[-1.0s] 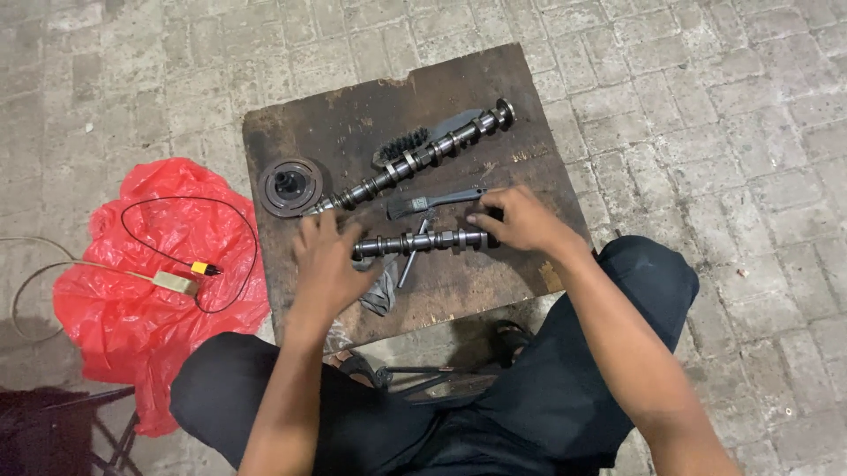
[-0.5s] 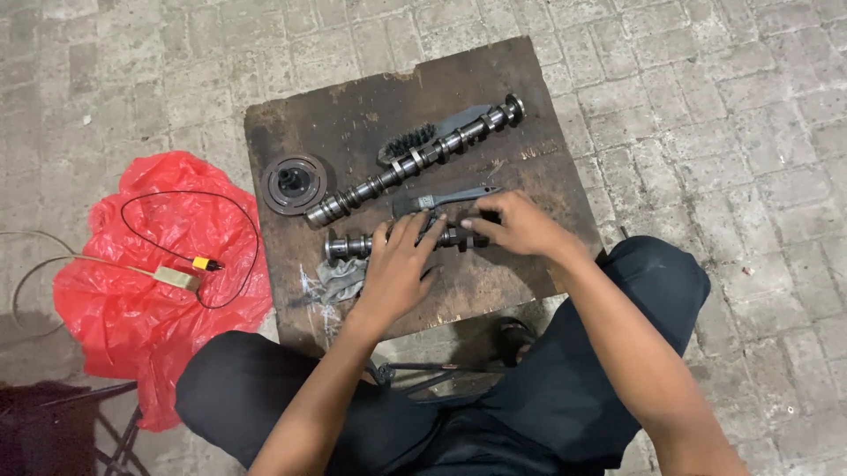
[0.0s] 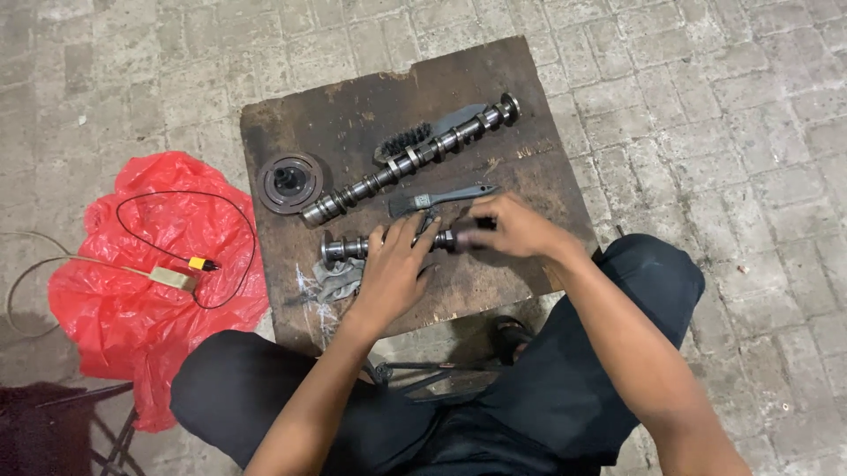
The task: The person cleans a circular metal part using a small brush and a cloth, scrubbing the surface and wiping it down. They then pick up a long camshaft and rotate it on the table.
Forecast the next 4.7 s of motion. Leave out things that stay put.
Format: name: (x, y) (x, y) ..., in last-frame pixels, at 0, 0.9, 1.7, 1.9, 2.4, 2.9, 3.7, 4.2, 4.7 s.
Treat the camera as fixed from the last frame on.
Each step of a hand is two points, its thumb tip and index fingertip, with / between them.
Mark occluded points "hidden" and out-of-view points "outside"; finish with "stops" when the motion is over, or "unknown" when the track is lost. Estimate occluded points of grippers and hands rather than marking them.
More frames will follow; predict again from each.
left hand: (430, 269)/(436, 220) (429, 257)/(436, 221) (431, 254)/(436, 221) (431, 252)/(436, 220) (436, 253)/(433, 218) (431, 256)/(429, 236) (418, 258)/(407, 228) (412, 255)/(411, 232) (409, 258)/(408, 240)
right hand: (464, 239)/(467, 237) (466, 224)/(466, 228) (486, 237)/(488, 236) (491, 226)/(495, 233) (488, 226)/(492, 233) (486, 203)/(489, 210) (463, 247)/(463, 221) (459, 245)/(460, 231) (456, 230)/(472, 237)

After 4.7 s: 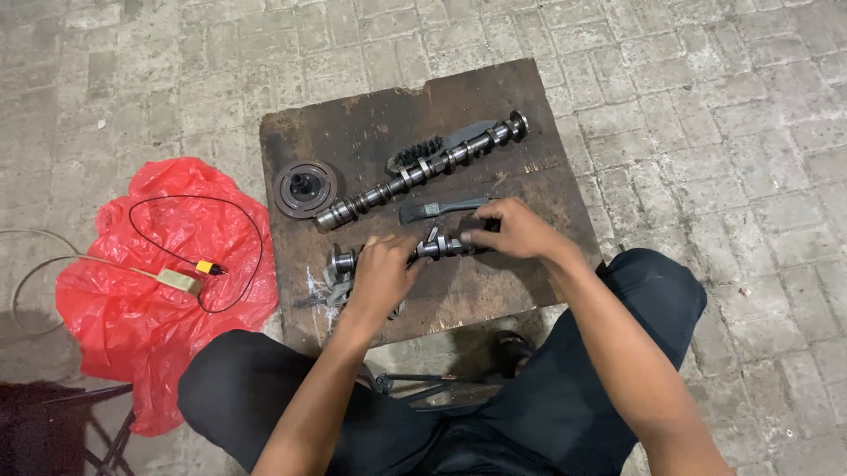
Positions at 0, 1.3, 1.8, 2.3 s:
right hand: (467, 238)/(482, 245) (486, 250)/(483, 240) stops

